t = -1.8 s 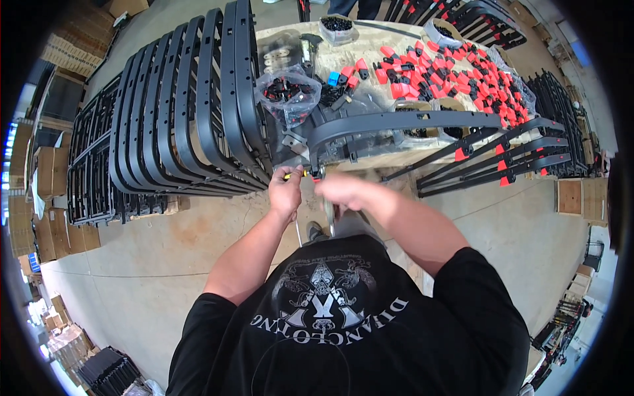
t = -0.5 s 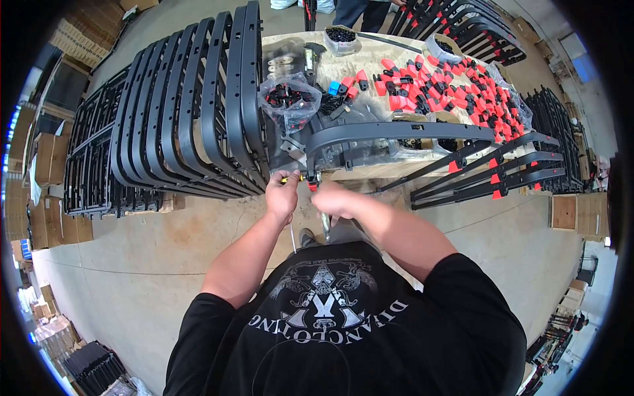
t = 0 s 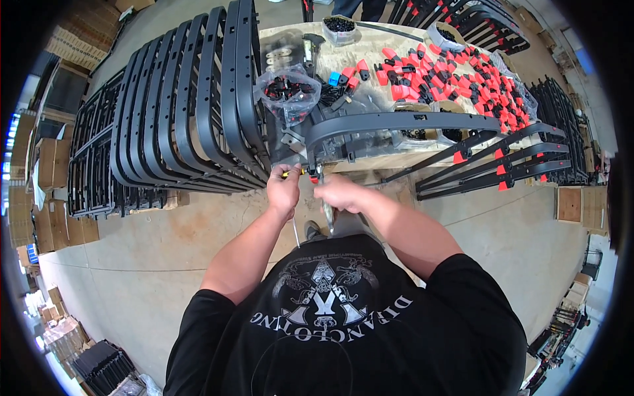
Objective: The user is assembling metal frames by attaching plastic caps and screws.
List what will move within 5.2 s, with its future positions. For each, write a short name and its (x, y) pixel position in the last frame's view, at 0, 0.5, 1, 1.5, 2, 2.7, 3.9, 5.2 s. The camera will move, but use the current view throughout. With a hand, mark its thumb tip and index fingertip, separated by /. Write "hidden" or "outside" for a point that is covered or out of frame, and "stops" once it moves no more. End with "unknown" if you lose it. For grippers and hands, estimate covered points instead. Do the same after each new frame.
yellow and black T-handle hex key: (287, 176) (289, 176) (286, 175) (285, 175) (286, 180) (287, 174) (460, 173) (464, 161)
metal socket wrench: (327, 206) (324, 193) (323, 199) (323, 198) (324, 200) (360, 189) (441, 183) (457, 176)
left hand: (299, 162)/(296, 168) (300, 165)/(298, 170) (296, 165)/(294, 170) (296, 165)/(294, 171) (307, 198)/(297, 196) (308, 171)/(300, 174) (443, 174)/(440, 176) (464, 160)/(463, 162)
right hand: (317, 193)/(321, 193) (322, 195)/(327, 189) (315, 199)/(324, 192) (316, 207)/(327, 190) (314, 214)/(330, 200) (355, 190)/(354, 189) (457, 175)/(447, 172) (466, 147)/(456, 152)

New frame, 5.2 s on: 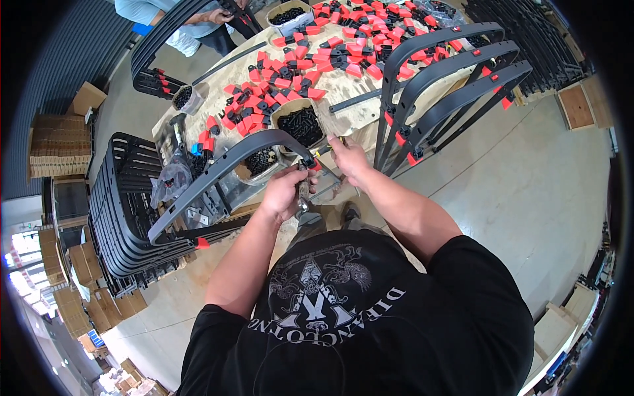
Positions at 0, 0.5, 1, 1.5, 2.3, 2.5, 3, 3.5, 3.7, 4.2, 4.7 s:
metal socket wrench: (303, 193) (314, 187) (322, 194) (310, 194) (319, 190) (296, 176) (318, 189) (319, 187) (320, 193) (323, 193) (325, 191)
left hand: (304, 170)/(312, 170) (320, 187)/(312, 183) (319, 180)/(320, 182) (316, 175)/(323, 177) (328, 188)/(325, 187) (318, 176)/(322, 180) (326, 187)/(321, 183) (324, 186)/(322, 189) (323, 180)/(321, 184) (326, 181)/(322, 189) (328, 184)/(324, 188)
right hand: (332, 137)/(330, 148) (329, 143)/(337, 159) (330, 140)/(338, 156) (329, 140)/(339, 146) (321, 151)/(339, 149) (321, 151)/(340, 150) (320, 152)/(340, 149) (322, 152)/(342, 149) (321, 152)/(340, 149) (321, 150)/(340, 146) (334, 176)/(345, 172)

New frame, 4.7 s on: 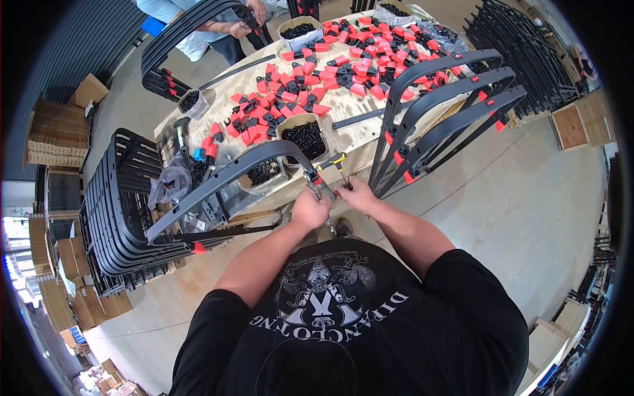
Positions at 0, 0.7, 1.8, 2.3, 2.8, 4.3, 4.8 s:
yellow and black T-handle hex key: (338, 166) (333, 164) (249, 209) (231, 182) stops
metal socket wrench: (321, 205) (297, 215) (224, 208) stops
left hand: (323, 199)/(319, 203) (302, 204)/(301, 204) (235, 263)/(238, 262) (209, 251)/(203, 247) (199, 239)/(196, 240) (204, 253)/(201, 255) (213, 249)/(206, 242)
right hand: (328, 191)/(338, 188) (327, 176)/(337, 154) (238, 217)/(241, 208) (286, 214)/(295, 204) (308, 175)/(321, 166) (304, 179)/(316, 188) (308, 188)/(321, 193)

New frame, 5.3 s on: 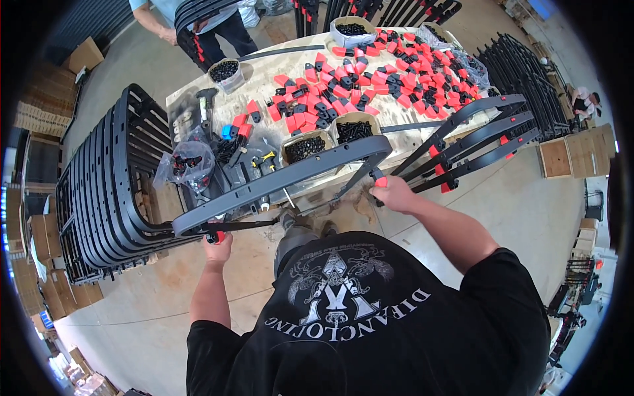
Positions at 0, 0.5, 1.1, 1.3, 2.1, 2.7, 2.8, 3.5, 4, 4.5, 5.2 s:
black curved metal frame: (284, 177) (281, 172) (273, 176) (262, 185) (264, 191) (278, 175) (282, 172) (282, 174) (267, 182) (274, 223) (285, 246)
red and black plastic latch insert: hidden hidden hidden hidden hidden (227, 185) (238, 191) (239, 188) (185, 187) (194, 224) (204, 248)
left hand: (229, 233)/(222, 224) (232, 232)/(223, 225) (209, 240)/(209, 241) (177, 162)/(179, 163) (195, 161)/(193, 158) (229, 194)/(226, 181) (238, 202)/(235, 187) (241, 199)/(237, 175) (194, 190)/(197, 172) (205, 224)/(205, 210) (215, 251)/(213, 236)
right hand: (372, 190)/(382, 195) (362, 186)/(378, 175) (315, 138)/(332, 125) (314, 141)/(332, 132) (320, 139)/(338, 131) (318, 137)/(338, 130) (316, 137)/(335, 129) (318, 138)/(335, 130) (317, 138)/(337, 132) (335, 171)/(348, 165) (343, 198)/(356, 188)

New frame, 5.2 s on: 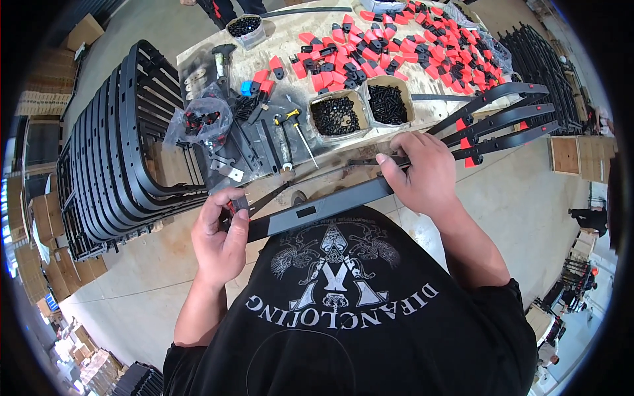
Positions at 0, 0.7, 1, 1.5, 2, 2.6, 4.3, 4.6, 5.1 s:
black curved metal frame: (327, 206) (326, 195) (319, 197) (349, 189) (363, 181) (321, 202) (329, 212) (320, 218) (322, 215)
red and black plastic latch insert: (230, 209) (232, 196) (228, 196) (224, 201) (223, 198) (192, 204) (203, 251) stops
left hand: (243, 212)/(241, 195) (245, 201)/(241, 184) (242, 200)/(239, 183) (236, 205)/(234, 187) (224, 203)/(223, 186) (188, 210)/(186, 192) (208, 255)/(199, 244) stops
right hand: (387, 158)/(400, 148) (318, 201)/(349, 162) (304, 211)/(335, 176) (420, 131)/(415, 134) (435, 133)/(425, 130) (381, 162)/(386, 157) (324, 230)/(363, 205) (332, 210)/(360, 211) (335, 196)/(357, 207)

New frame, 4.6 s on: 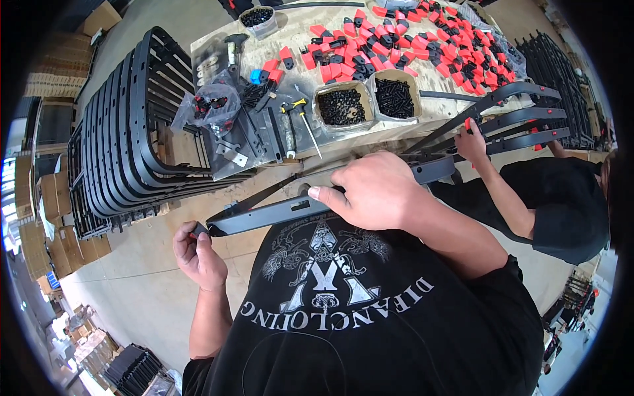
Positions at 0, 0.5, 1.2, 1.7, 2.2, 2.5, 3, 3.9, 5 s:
black curved metal frame: (312, 203) (314, 200) (317, 190) (316, 180) (312, 166) (310, 166) (316, 151) (350, 145) (328, 148)
red and black plastic latch insert: (198, 232) (198, 232) (294, 194) (292, 185) (288, 170) (290, 167) (284, 157) stops
left hand: (202, 236)/(194, 224) (201, 235)/(193, 224) (292, 205)/(288, 190) (292, 196)/(288, 180) (281, 183)/(271, 154) (284, 181)/(282, 173) (285, 177)/(271, 143) (365, 163)/(350, 130) (343, 100)/(338, 115)
right hand: (323, 194)/(355, 199) (327, 180)/(352, 195) (324, 173)/(348, 182) (321, 164)/(347, 171) (312, 153)/(345, 161) (314, 153)/(343, 157) (317, 132)/(338, 135) (389, 109)/(403, 117) (392, 100)/(404, 108)

